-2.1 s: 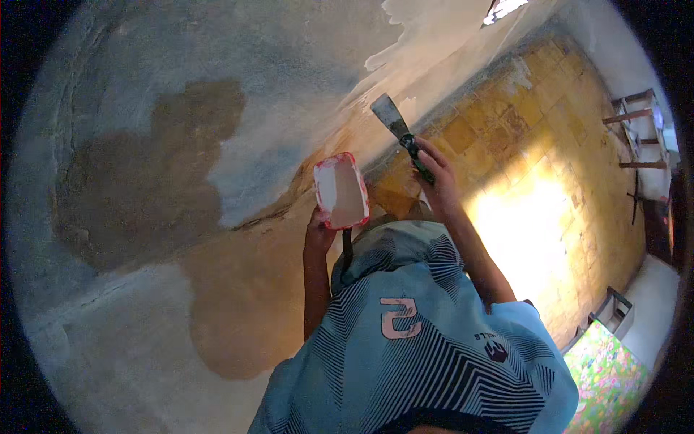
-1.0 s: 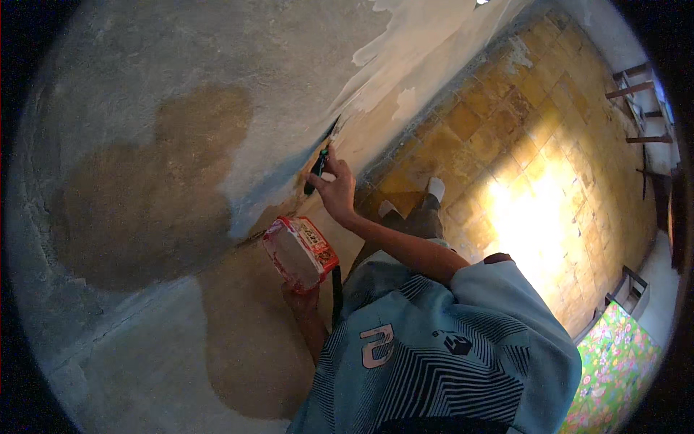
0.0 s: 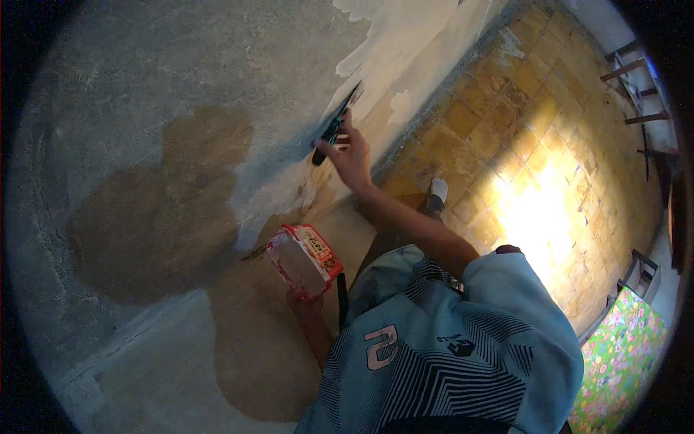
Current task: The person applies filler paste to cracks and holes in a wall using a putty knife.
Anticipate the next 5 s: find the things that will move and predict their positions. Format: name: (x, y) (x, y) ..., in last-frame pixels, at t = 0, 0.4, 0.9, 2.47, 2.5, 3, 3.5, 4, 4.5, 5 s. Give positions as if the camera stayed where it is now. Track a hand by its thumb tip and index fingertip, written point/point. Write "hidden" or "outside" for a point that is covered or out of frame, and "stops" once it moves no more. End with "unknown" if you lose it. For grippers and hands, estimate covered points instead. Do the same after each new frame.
red plastic tub of filler paste: (304, 261) (302, 263) (318, 240) (637, 116) (638, 116) hidden hidden hidden hidden hidden
putty knife with green and black handle: (337, 124) (342, 117) (379, 172) (647, 204) (647, 206) hidden hidden hidden hidden hidden
left hand: (295, 291)/(296, 269) (296, 292)/(297, 268) (305, 273)/(302, 248) (632, 108)/(629, 108) (635, 108)/(632, 109) unknown
right hand: (316, 148)/(348, 113) (319, 143)/(353, 105) (372, 209)/(372, 169) (648, 217)/(644, 206) (649, 217)/(646, 209) unknown

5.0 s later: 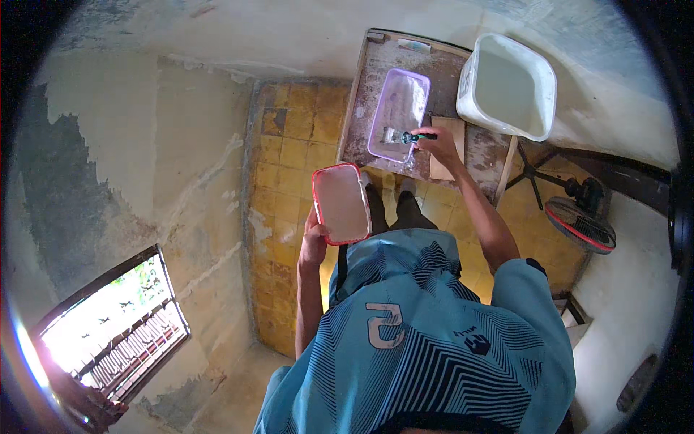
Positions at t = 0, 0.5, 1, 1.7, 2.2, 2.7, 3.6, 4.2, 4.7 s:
red plastic tub of filler paste: (342, 204) (359, 176) (373, 164) (336, 175) (341, 183) (346, 178) (387, 156) (390, 156) (393, 158)
putty knife with green and black handle: (407, 137) (433, 136) (402, 171) (410, 141) (404, 142) (418, 138) (402, 180) (395, 162) (398, 166)
left hand: (326, 231)/(329, 197) (345, 201)/(346, 172) (358, 189)/(360, 158) (326, 201)/(325, 172) (331, 208)/(330, 180) (336, 203)/(335, 176) (373, 181)/(373, 151) stops
right hand: (418, 143)/(414, 134) (455, 148)/(446, 135) (430, 188)/(416, 170) (423, 146)/(421, 137) (414, 146)/(411, 139) (439, 144)/(432, 136) (424, 198)/(409, 186) (417, 180)/(403, 167) (420, 184)/(405, 171)

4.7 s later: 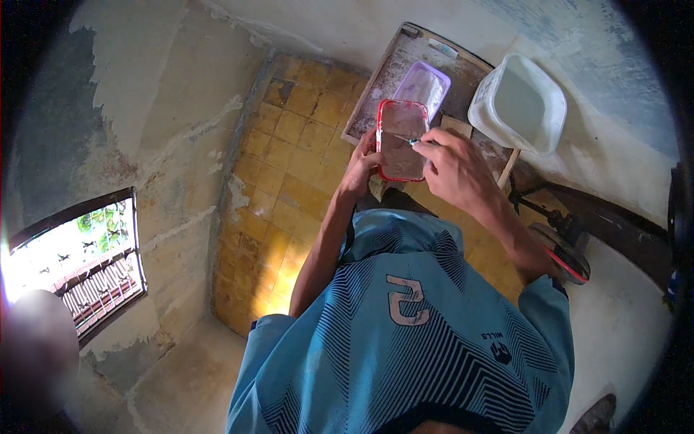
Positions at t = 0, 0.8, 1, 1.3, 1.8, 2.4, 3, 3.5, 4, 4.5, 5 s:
red plastic tub of filler paste: (402, 140) (405, 139) (403, 137) (398, 140) (398, 141) (400, 139) (413, 139) (417, 136) (409, 129) stops
putty knife with green and black handle: (413, 141) (414, 133) (408, 156) (428, 156) (454, 162) (461, 150) (439, 130) (409, 143) (415, 170) (430, 170) (425, 166)
left hand: (382, 160)/(382, 129) (384, 160)/(384, 127) (382, 157)/(382, 127) (374, 158)/(382, 131) (374, 159)/(386, 135) (377, 161)/(383, 130) (395, 160)/(387, 127) (399, 160)/(394, 126) (390, 150)/(386, 121) stops
right hand: (430, 163)/(419, 148) (431, 157)/(419, 142) (426, 171)/(413, 161) (454, 177)/(435, 168) (487, 183)/(464, 178) (488, 156)/(473, 145) (454, 134)/(451, 123) (422, 162)/(417, 155) (441, 179)/(425, 172) (459, 174)/(437, 168) (454, 171)/(435, 161)

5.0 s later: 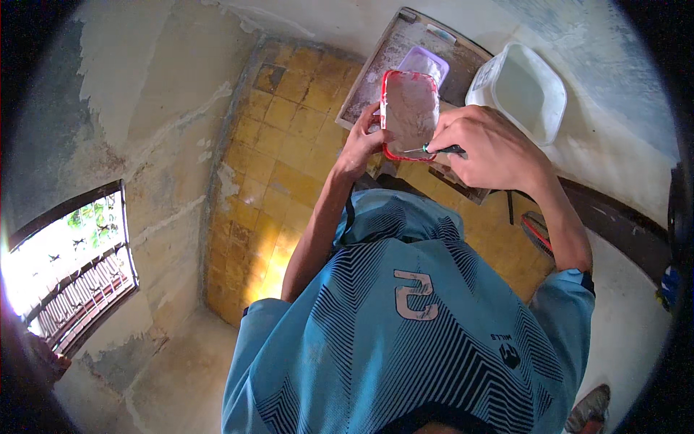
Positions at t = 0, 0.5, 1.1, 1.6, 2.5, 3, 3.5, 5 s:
red plastic tub of filler paste: (410, 115) (413, 115) (410, 117) (408, 122) (404, 120) (394, 124) (387, 123) (402, 121)
putty knife with green and black handle: (428, 149) (436, 142) (418, 154) (441, 142) (411, 151) (440, 140) (460, 134) (421, 155)
left hand: (390, 135)/(386, 106) (391, 136)/(386, 104) (390, 135)/(386, 108) (385, 141)/(388, 114) (382, 140)/(380, 108) (369, 139)/(378, 114) (362, 140)/(373, 116) (385, 145)/(375, 114)
right hand: (458, 154)/(438, 144) (464, 150)/(452, 141) (443, 158)/(428, 146) (472, 145)/(453, 133) (440, 158)/(426, 148) (480, 154)/(453, 151) (509, 155)/(482, 141) (437, 166)/(434, 149)

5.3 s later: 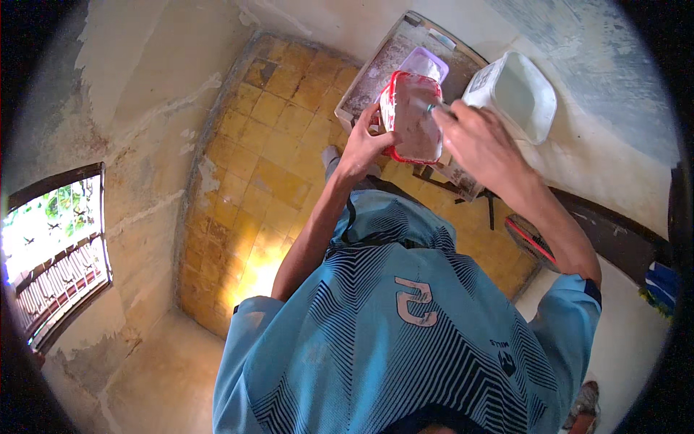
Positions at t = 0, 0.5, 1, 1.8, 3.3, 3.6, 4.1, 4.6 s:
red plastic tub of filler paste: (413, 117) (410, 115) (405, 115) (305, 153) (154, 313) (153, 311) (156, 334) (164, 352)
putty knife with green and black handle: (433, 107) (428, 115) (428, 144) (292, 146) (144, 340) (132, 328) (142, 350) (156, 369)
left hand: (396, 136)/(384, 105) (394, 134)/(382, 103) (389, 135)/(381, 103) (293, 186)/(282, 147) (161, 330)/(160, 315) (162, 326)/(159, 315) (164, 345)/(163, 336) (172, 362)/(170, 353)
right hand: (447, 136)/(440, 116) (446, 148)/(441, 124) (447, 166)/(439, 150) (323, 174)/(313, 166) (149, 340)/(142, 342) (135, 329)/(131, 327) (142, 352)/(141, 348) (158, 369)/(155, 368)

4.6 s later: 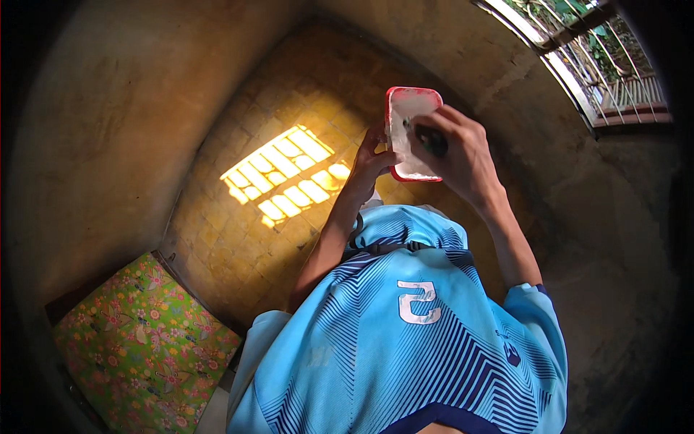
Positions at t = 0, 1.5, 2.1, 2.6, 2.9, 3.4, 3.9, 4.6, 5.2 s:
red plastic tub of filler paste: (414, 133) (326, 20) outside outside outside outside outside outside outside
putty knife with green and black handle: (419, 131) (324, 11) outside outside outside outside outside outside outside
left hand: (395, 155)/(390, 127) (311, 33)/(312, 27) (255, 7)/(259, 0) outside outside outside outside outside outside
right hand: (421, 148)/(423, 131) (344, 15)/(324, 8) outside outside outside outside outside outside outside

